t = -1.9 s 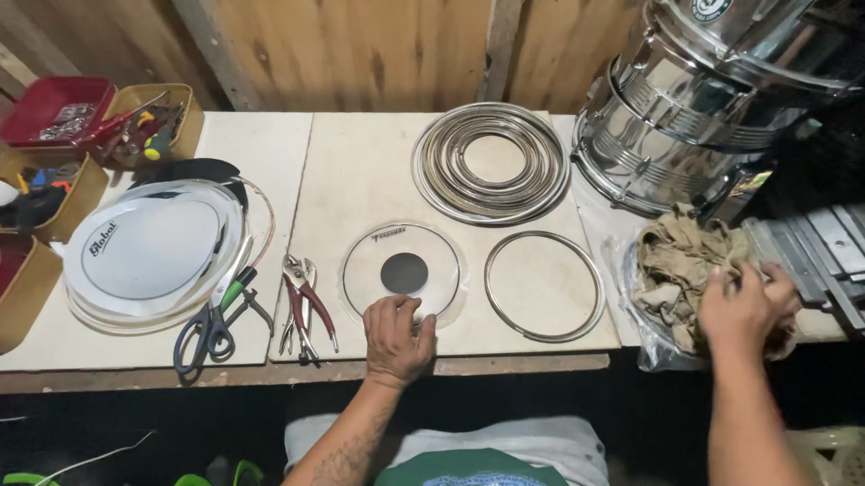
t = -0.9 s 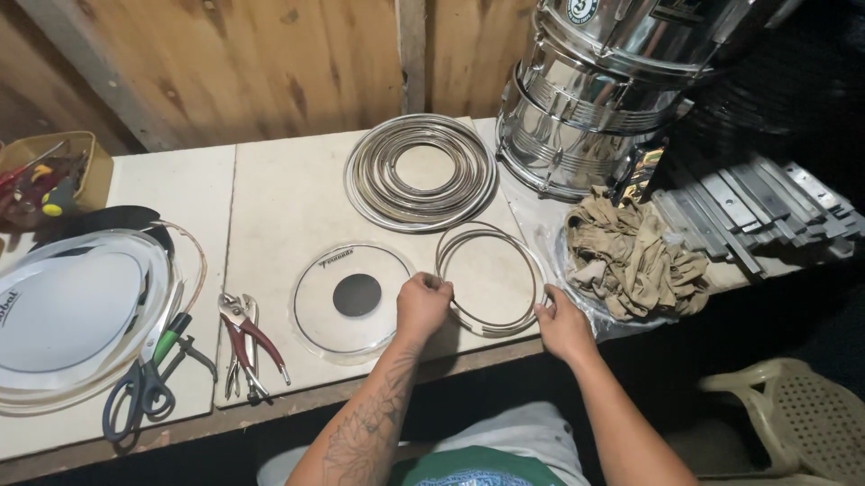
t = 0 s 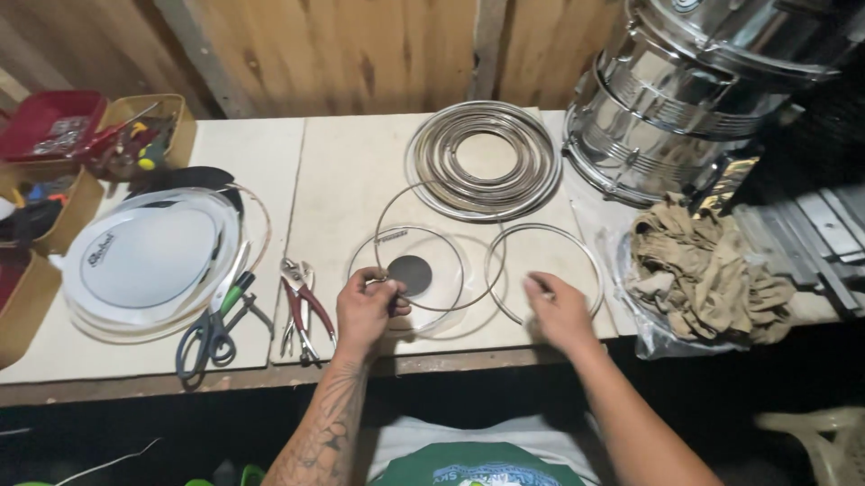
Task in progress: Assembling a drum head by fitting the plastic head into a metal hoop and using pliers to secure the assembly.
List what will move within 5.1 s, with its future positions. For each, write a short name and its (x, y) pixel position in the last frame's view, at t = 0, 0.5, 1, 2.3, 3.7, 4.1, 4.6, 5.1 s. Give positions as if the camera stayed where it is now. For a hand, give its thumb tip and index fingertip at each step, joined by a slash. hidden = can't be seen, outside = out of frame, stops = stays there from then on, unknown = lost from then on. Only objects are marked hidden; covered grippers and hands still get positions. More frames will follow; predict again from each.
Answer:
clear plastic drum head with black dot: (408, 277) (408, 277) (408, 277) (426, 302) (422, 312) stops
thin dark metal ring: (441, 246) (404, 268) (406, 275) (422, 302) (420, 313) stops
left hand: (392, 283)/(386, 276) (375, 301)/(364, 297) (375, 313)/(363, 299) (424, 380)/(412, 378) (429, 363)/(424, 385) (432, 367)/(423, 385) (430, 365)/(420, 387) (432, 372)/(423, 391)
right hand: (527, 281)/(531, 275) (455, 281)/(464, 267) (453, 300)/(452, 285) (459, 340)/(456, 352) (442, 365)/(445, 385) (442, 362)/(450, 379) stops

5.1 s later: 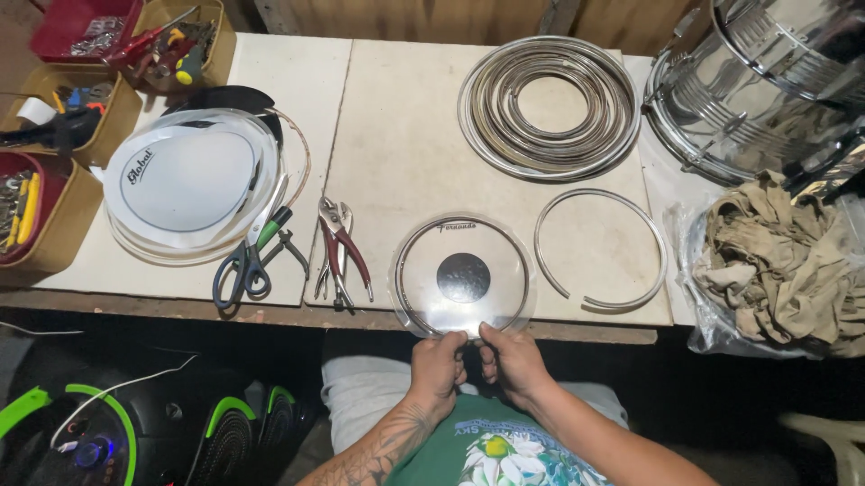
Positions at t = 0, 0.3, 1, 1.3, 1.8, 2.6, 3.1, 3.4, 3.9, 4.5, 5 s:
clear plastic drum head with black dot: (462, 277) (462, 277) (468, 229) (481, 224) (495, 264) (498, 263) (500, 267) (500, 266) (499, 262) (502, 259) (520, 261)
thin dark metal ring: (461, 277) (460, 277) (468, 228) (481, 224) (497, 266) (498, 264) (500, 267) (500, 266) (499, 262) (501, 260) (522, 257)
silver split metal hoop: (600, 250) (600, 250) (600, 250) (584, 252) (500, 269) (506, 267) (509, 268) (509, 269) (508, 266) (512, 266) (521, 272)
left hand: (464, 333)/(454, 350) (463, 332)/(454, 352) (455, 289)/(435, 313) (466, 287)/(444, 313) (481, 316)/(467, 328) (494, 314)/(479, 329) (493, 321)/(481, 335) (492, 321)/(477, 333) (492, 316)/(475, 330) (495, 312)/(472, 329) (508, 318)/(490, 332)
right hand: (482, 325)/(485, 347) (479, 325)/(482, 347) (630, 307)/(609, 324) (610, 296)/(605, 308) (543, 310)/(537, 317) (536, 325)/(545, 314) (523, 335)/(518, 332) (548, 326)/(544, 345) (572, 255)/(574, 259) (558, 305)/(570, 350) (527, 318)/(526, 334)

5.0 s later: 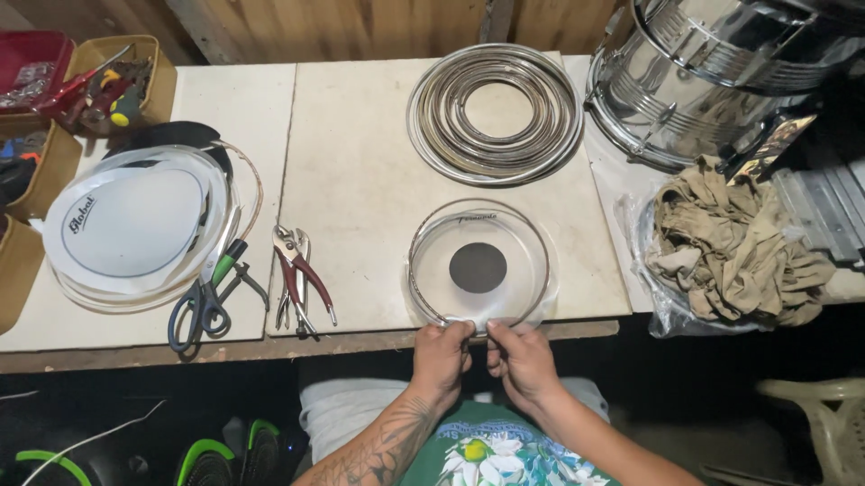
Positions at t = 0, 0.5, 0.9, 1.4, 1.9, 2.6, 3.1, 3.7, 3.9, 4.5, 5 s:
clear plastic drum head with black dot: (477, 267) (483, 259) (474, 266) (469, 270) (474, 273) (462, 270) (453, 274) (454, 277) (455, 277) (452, 276) (447, 274)
thin dark metal ring: (478, 263) (484, 255) (477, 262) (471, 266) (476, 268) (461, 267) (456, 273) (457, 274) (458, 275) (450, 276) (447, 271)
silver split metal hoop: (474, 279) (474, 276) (465, 276) (457, 276) (459, 282) (456, 280) (449, 282) (447, 276) (446, 276) (441, 277) (439, 280)
left hand: (471, 325)/(453, 342) (470, 359)/(471, 357) (474, 336)/(478, 343) (470, 329)/(471, 346) (462, 343)/(462, 361) (449, 327)/(443, 336) (451, 329)/(443, 339) (456, 343)/(452, 306) (458, 342)/(456, 312) (460, 344)/(440, 345) (452, 336)/(443, 346)
right hand: (490, 323)/(490, 339) (496, 311)/(501, 321) (489, 319)/(502, 338) (483, 322)/(484, 334) (493, 324)/(495, 332) (481, 326)/(485, 336) (479, 321)/(488, 332) (479, 324)/(481, 331) (477, 323)/(489, 338) (479, 322)/(485, 332) (475, 323)/(482, 336)

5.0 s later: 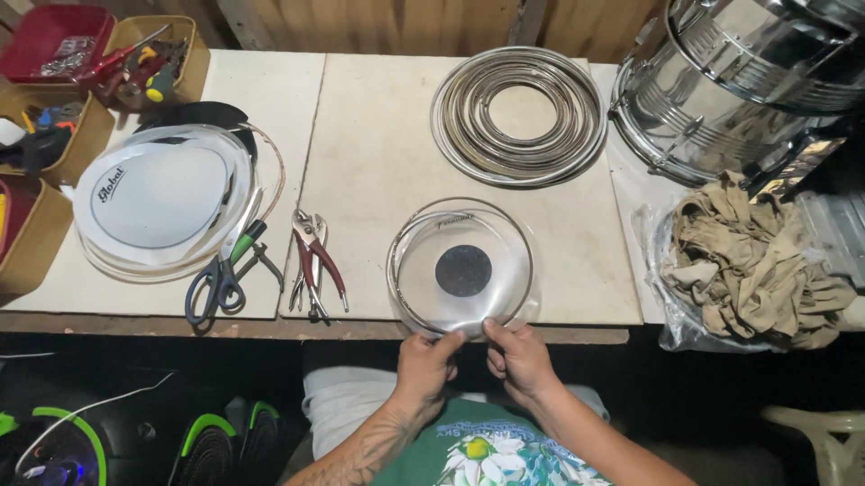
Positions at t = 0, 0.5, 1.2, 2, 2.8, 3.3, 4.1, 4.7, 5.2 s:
clear plastic drum head with black dot: (462, 270) (460, 267) (453, 268) (448, 271) (444, 275) (442, 276) (454, 273) stops
thin dark metal ring: (462, 267) (457, 269) (452, 269) (446, 273) (443, 275) (441, 276) (452, 274) stops
left hand: (462, 332)/(452, 341) (452, 325)/(440, 337) (451, 320)/(440, 332) (452, 325)/(444, 337) (447, 330)/(446, 338) (448, 331)/(446, 339) (452, 325)/(449, 346) (439, 336)/(430, 340) (447, 323)/(435, 342)
right hand: (486, 321)/(492, 334) (483, 345)/(470, 336) (484, 324)/(478, 330) (473, 323)/(467, 329) (468, 325)/(459, 332) (469, 322)/(461, 332) (470, 322)/(460, 333) (473, 320)/(464, 333) (473, 325)/(468, 333)

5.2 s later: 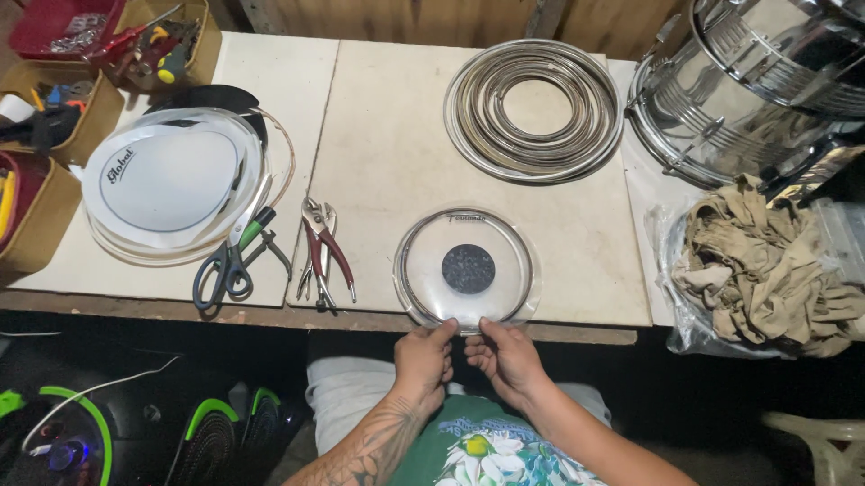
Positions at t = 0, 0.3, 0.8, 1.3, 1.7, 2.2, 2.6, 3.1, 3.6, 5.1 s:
clear plastic drum head with black dot: (468, 269) (471, 270) (472, 272) (471, 271) (470, 270) (466, 271) (467, 272) (469, 270) (481, 254) (481, 248)
thin dark metal ring: (466, 270) (469, 270) (470, 272) (470, 272) (469, 271) (465, 272) (465, 273) (468, 270) (480, 254) (479, 250)
silver split metal hoop: (462, 271) (465, 272) (466, 274) (466, 273) (464, 272) (462, 274) (461, 275) (464, 272) (479, 256) (478, 251)
red-handled pliers: (320, 238) (320, 238) (320, 238) (320, 238) (320, 238) (320, 238) (320, 238) (320, 238) (320, 238) (445, 352)
left hand: (454, 318)/(441, 337) (463, 323)/(450, 339) (461, 321)/(458, 345) (447, 330)/(464, 297) (454, 332)/(470, 300) (452, 332)/(470, 305) (450, 341)/(471, 313) (448, 331)/(443, 309) (329, 265)/(294, 253) (442, 405)/(454, 384)
right hand: (480, 320)/(475, 329) (484, 321)/(477, 329) (481, 326)/(473, 335) (483, 322)/(476, 334) (482, 322)/(475, 332) (480, 323)/(472, 334) (480, 325)/(473, 333) (482, 324)/(476, 334) (488, 307)/(484, 314) (481, 300)/(476, 311)

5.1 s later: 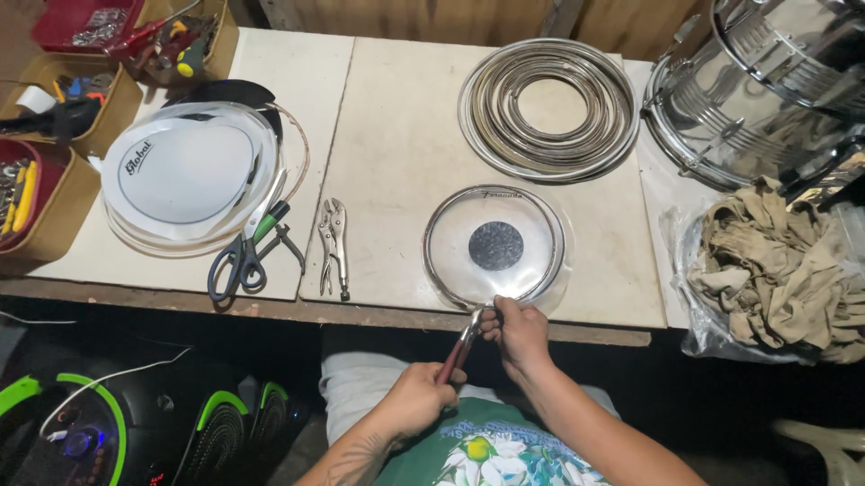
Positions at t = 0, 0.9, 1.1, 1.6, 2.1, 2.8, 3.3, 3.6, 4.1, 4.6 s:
left hand: (455, 402)/(466, 382) (463, 386)/(454, 391) (464, 384)/(455, 390) (456, 380)/(447, 390) (454, 380)/(446, 392) (453, 376)/(443, 393) (452, 376)/(443, 391) (455, 376)/(443, 391) (455, 374)/(444, 390) (447, 374)/(440, 385)
right hand: (495, 298)/(489, 309) (495, 298)/(488, 310) (495, 299)/(487, 311) (516, 308)/(500, 324) (545, 251)/(581, 284) (541, 266)/(565, 276) (543, 268)/(564, 277) (543, 269)/(565, 278) (535, 279)/(554, 250) (509, 317)/(500, 304)

